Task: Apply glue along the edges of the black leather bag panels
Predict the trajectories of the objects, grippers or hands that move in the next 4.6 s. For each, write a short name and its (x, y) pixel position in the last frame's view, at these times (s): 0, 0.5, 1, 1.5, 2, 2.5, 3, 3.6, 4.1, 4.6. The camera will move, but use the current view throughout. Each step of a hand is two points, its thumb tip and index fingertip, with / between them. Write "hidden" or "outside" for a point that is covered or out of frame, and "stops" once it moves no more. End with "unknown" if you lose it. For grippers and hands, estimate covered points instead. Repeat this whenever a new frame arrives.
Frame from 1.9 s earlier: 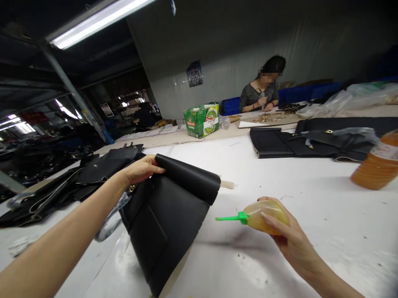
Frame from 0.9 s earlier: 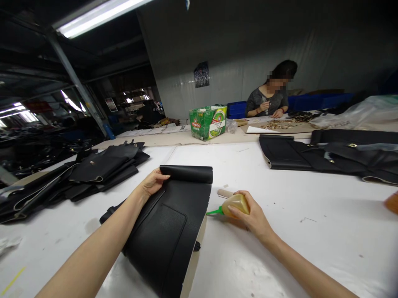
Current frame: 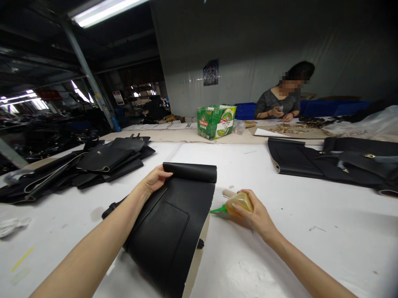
glue squeeze bottle with green nozzle: (238, 204) (236, 203) (237, 207) (236, 223) (236, 227) (239, 232) (237, 237) (236, 232) (236, 214) (232, 199)
right hand: (234, 204)/(239, 196) (232, 203)/(237, 195) (234, 205)/(238, 197) (233, 215)/(234, 206) (234, 223)/(237, 213) (236, 230)/(240, 219) (236, 233)/(238, 219) (235, 227)/(237, 214) (233, 212)/(235, 202) (230, 200)/(234, 191)

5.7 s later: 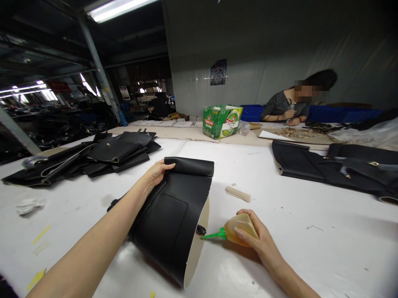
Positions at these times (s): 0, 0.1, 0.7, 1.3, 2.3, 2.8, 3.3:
black leather bag panel: (172, 215) (171, 215) (164, 221) (163, 225) (158, 237) (153, 240) (154, 244)
glue squeeze bottle with green nozzle: (239, 230) (241, 226) (237, 240) (237, 229) (234, 264) (231, 253) (232, 246)
left hand: (176, 166)/(175, 161) (175, 166)/(173, 162) (166, 168)/(165, 163) (165, 171)/(164, 165) (154, 176)/(153, 170) (149, 180)/(147, 173) (154, 172)/(153, 176)
right hand: (238, 224)/(240, 215) (240, 223)/(243, 214) (236, 233)/(239, 222) (236, 229)/(240, 217) (232, 258)/(232, 238) (229, 251)/(231, 233) (231, 249)/(233, 231)

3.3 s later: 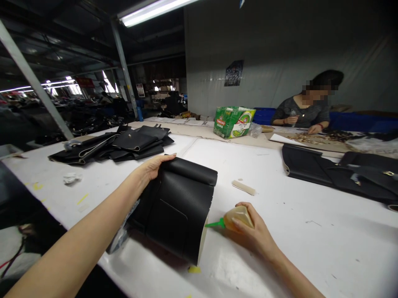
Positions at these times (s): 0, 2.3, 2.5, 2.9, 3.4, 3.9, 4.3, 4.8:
black leather bag panel: (175, 209) hidden (145, 250) (151, 248) (154, 246) (152, 249) stops
glue squeeze bottle with green nozzle: (236, 219) (239, 236) (238, 247) (239, 254) (240, 244) (240, 250) (241, 265) (235, 293)
right hand: (236, 219)/(238, 210) (236, 237)/(239, 223) (235, 243)/(236, 227) (235, 247)/(236, 232) (237, 242)/(240, 228) (236, 256)/(238, 239) (236, 272)/(236, 251) (230, 285)/(230, 260)

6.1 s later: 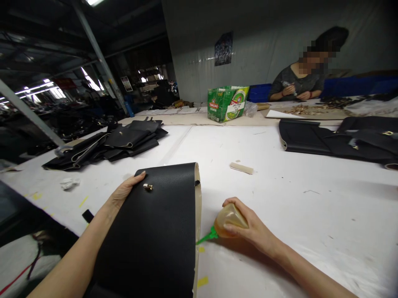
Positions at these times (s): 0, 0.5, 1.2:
black leather bag panel: (152, 230) (152, 200) (171, 195)
glue squeeze bottle with green nozzle: (229, 222) (261, 195) (258, 189)
left hand: (148, 178)/(152, 178) (127, 141)/(133, 137) (149, 173)/(151, 165)
right hand: (224, 220)/(226, 207) (261, 190)/(258, 183) (258, 185)/(261, 178)

